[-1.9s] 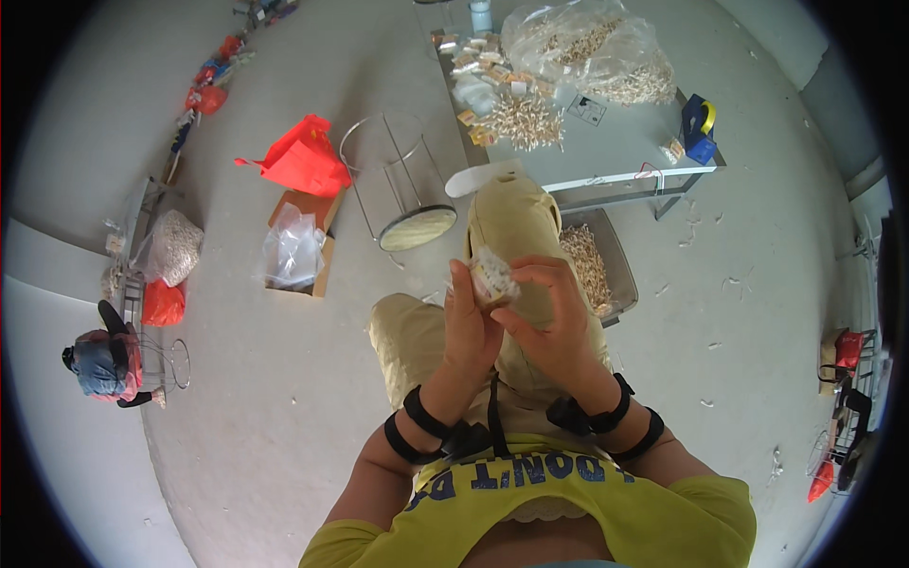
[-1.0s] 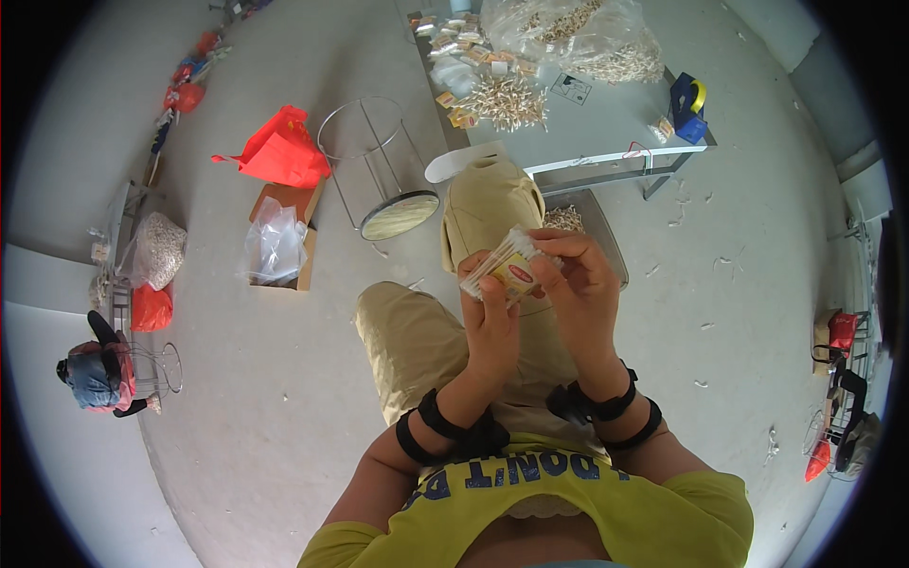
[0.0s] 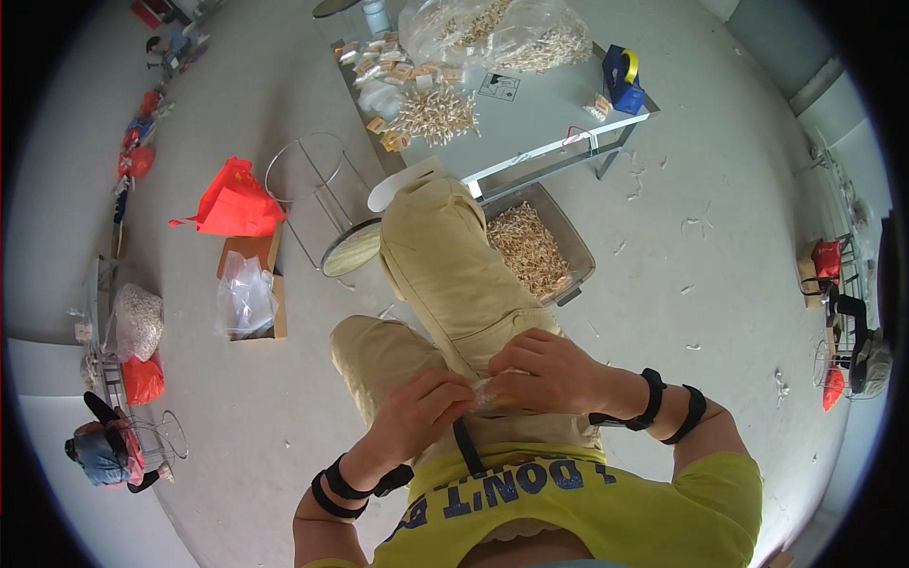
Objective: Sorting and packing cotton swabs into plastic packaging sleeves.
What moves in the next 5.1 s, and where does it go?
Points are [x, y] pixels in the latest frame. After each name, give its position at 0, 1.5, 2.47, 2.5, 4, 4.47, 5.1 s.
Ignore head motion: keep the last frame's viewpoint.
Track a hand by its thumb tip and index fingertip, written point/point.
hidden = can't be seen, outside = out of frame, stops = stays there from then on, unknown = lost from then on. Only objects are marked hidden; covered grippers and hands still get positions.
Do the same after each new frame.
cotton swab packet with yellow label: [481, 392] [493, 394] [505, 388] [505, 389] [474, 391] [465, 386] [447, 387]
left hand: [470, 407]/[468, 398] [498, 407]/[493, 391] [503, 408]/[499, 398] [500, 406]/[496, 396] [443, 367]/[437, 365] [441, 364]/[438, 361] [426, 355]/[421, 358]
right hand: [499, 405]/[497, 391] [520, 403]/[509, 398] [521, 407]/[521, 393] [523, 406]/[522, 392] [470, 377]/[476, 372] [462, 381]/[469, 370] [458, 373]/[465, 361]

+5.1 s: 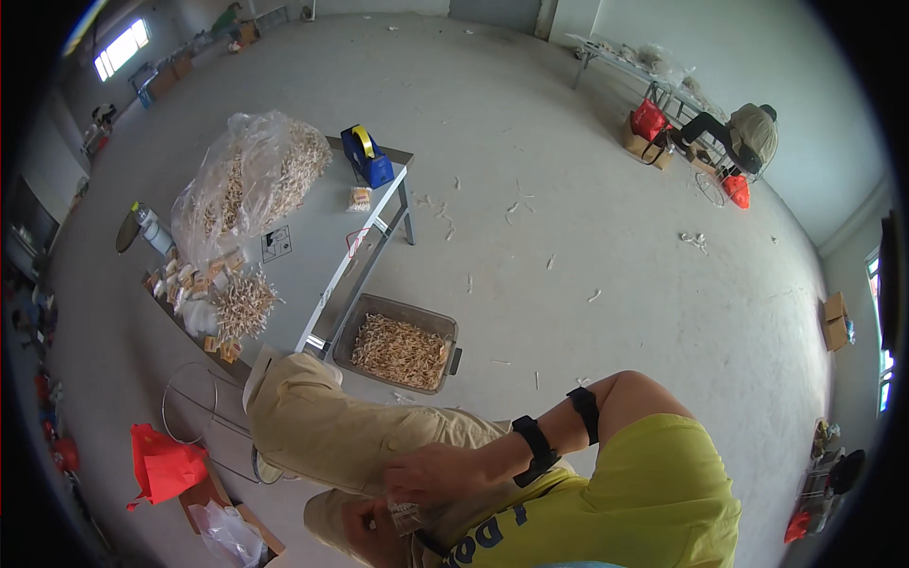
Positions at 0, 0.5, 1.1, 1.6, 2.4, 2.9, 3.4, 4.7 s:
cotton swab packet with yellow label: [405, 515] [389, 503] [390, 509] [381, 507] [411, 484] [422, 499] [414, 495] [408, 499]
left hand: [373, 503]/[370, 508] [399, 501]/[395, 494] [409, 504]/[410, 499] [397, 498]/[398, 497] [397, 487]/[393, 483] [412, 497]/[407, 494] [411, 499]/[405, 496] [400, 498]/[397, 494]
right hand: [400, 504]/[398, 490] [390, 498]/[390, 480] [397, 503]/[397, 494] [387, 508]/[378, 493] [409, 483]/[405, 474] [418, 493]/[411, 486] stops

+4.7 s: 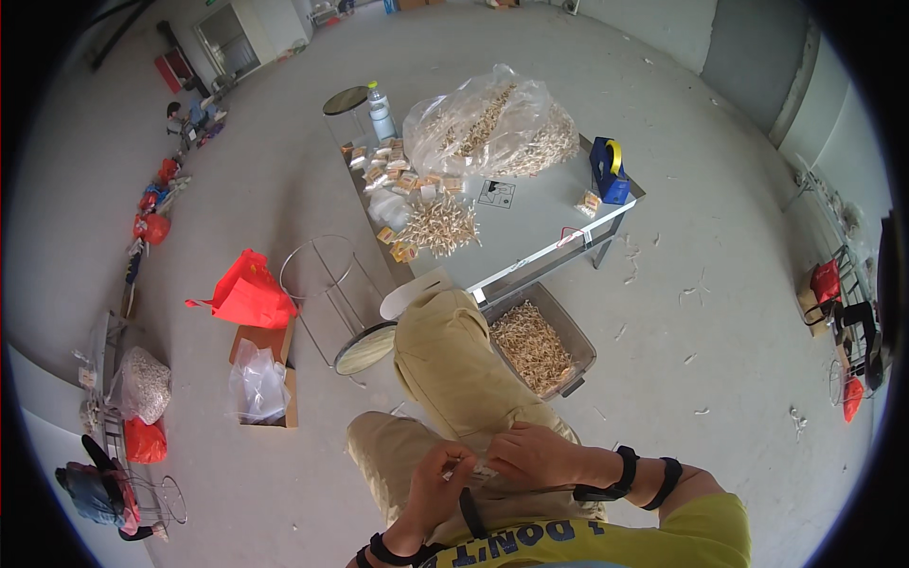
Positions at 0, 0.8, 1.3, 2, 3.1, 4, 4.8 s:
cotton swab packet with yellow label: [480, 467] [480, 451] [473, 407] [476, 405] [497, 409] [471, 378] [477, 369]
left hand: [473, 462]/[473, 458] [485, 462]/[481, 441] [452, 424]/[454, 408] [441, 410]/[474, 402] [461, 427]/[460, 390] [468, 388]/[460, 365] [468, 386]/[459, 374]
right hand: [490, 470]/[495, 462] [493, 443]/[505, 439] [513, 389]/[516, 400] [503, 405]/[506, 404] [508, 408]/[494, 369] [479, 371]/[462, 365] [462, 370]/[453, 360]

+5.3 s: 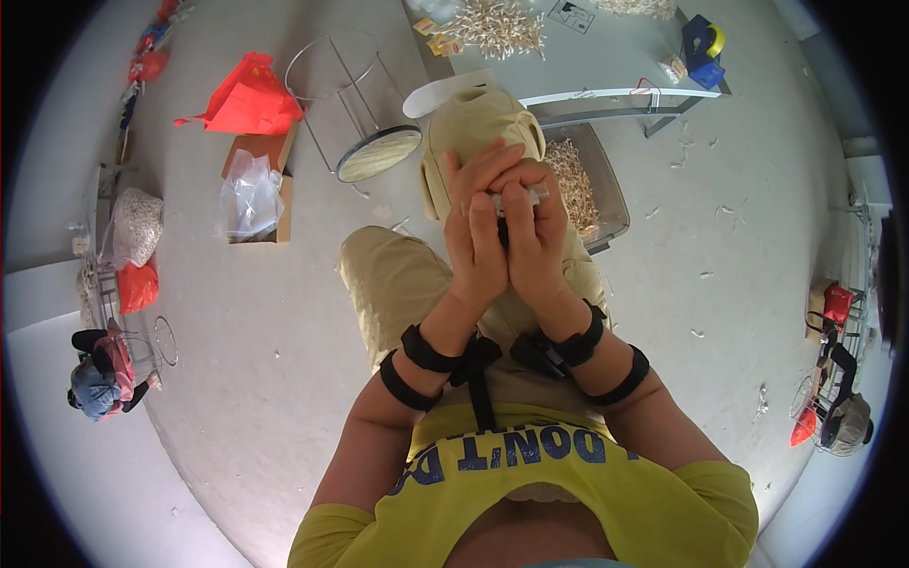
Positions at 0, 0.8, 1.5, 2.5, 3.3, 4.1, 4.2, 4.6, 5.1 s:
cotton swab packet with yellow label: [504, 203] [496, 199] [523, 220] [601, 116] [619, 41] stops
cotton swab packet with yellow label: [675, 68] [675, 68] [675, 68] [675, 68] [668, 79] [580, 102] [566, 139] [486, 180] [503, 200]
left hand: [479, 196]/[504, 145] [472, 192]/[504, 157] [499, 226]/[501, 213] [518, 164]/[489, 115] [505, 178]/[510, 176] [522, 159]/[497, 118] [537, 163]/[483, 98] [500, 227]/[459, 165] [501, 262]/[502, 230]
right hand: [511, 187]/[499, 187] [514, 181]/[484, 188] [615, 156]/[536, 163] [642, 120]/[632, 125] [659, 80]/[682, 103] [595, 101]/[592, 91] [581, 128]/[578, 115] [518, 194]/[496, 163] [508, 188]/[481, 189]

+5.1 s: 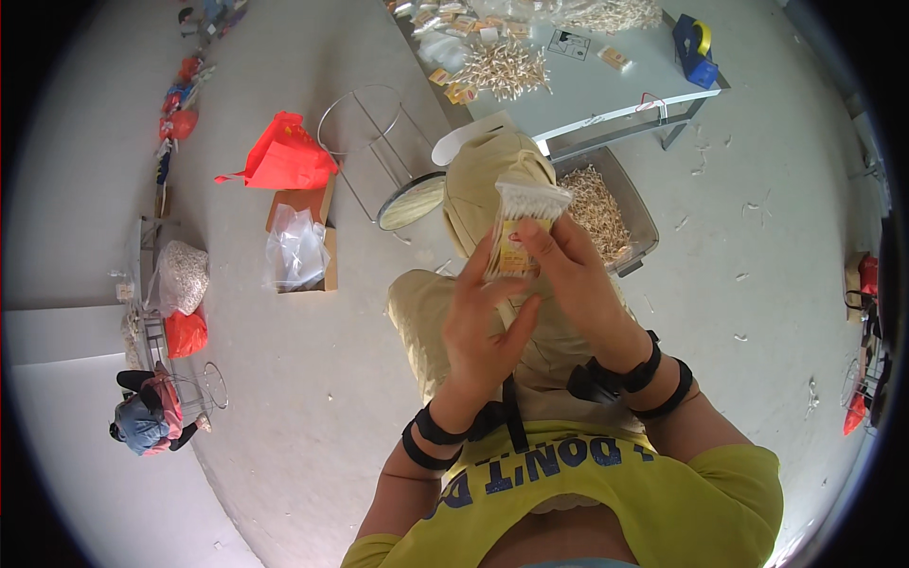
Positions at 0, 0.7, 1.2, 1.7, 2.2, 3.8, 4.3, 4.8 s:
cotton swab packet with yellow label: [523, 231] [493, 253] [489, 272] [494, 269] [492, 270] [486, 281] [494, 285] [501, 271]
left hand: [530, 289]/[526, 258] [467, 267]/[464, 235] [491, 298]/[472, 234] [488, 301]/[463, 237] [499, 300]/[468, 227] [482, 290]/[441, 240] [489, 268]/[484, 259] [475, 240]/[472, 238]
right hand: [526, 221]/[505, 225] [519, 264]/[511, 268] [517, 278]/[512, 254] [510, 297]/[532, 247] [510, 304]/[525, 257] [521, 280]/[511, 260] [522, 269]/[510, 263] [538, 257]/[513, 260]

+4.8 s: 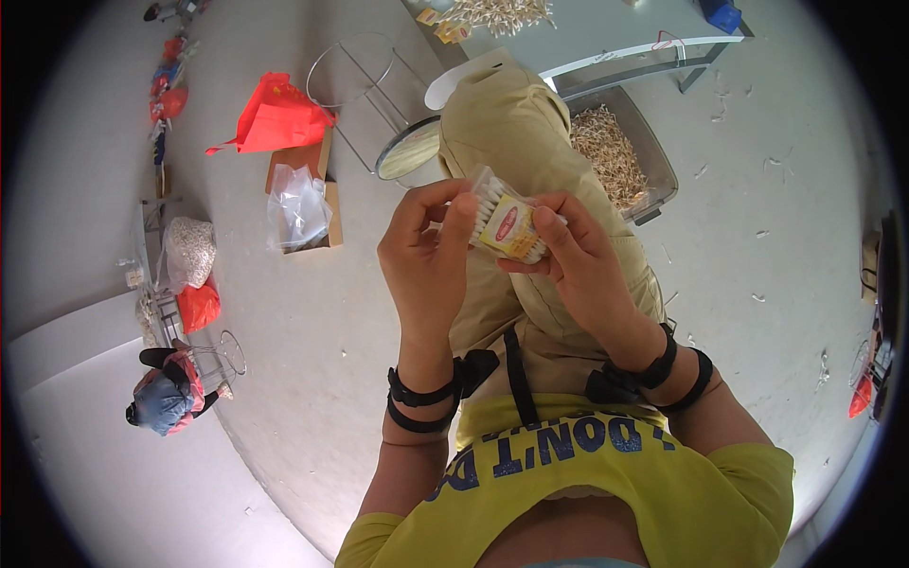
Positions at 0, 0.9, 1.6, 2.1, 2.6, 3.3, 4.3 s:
cotton swab packet with yellow label: [506, 222] [675, 6] stops
left hand: [468, 194]/[466, 191] [450, 207]/[454, 198] [429, 217]/[411, 201] [401, 79]/[404, 78] [419, 79]/[423, 76] [422, 86]/[428, 83] [406, 95]/[408, 90]
right hand: [543, 211]/[515, 213] [677, 31]/[668, 33] [611, 139]/[602, 139] outside outside outside outside

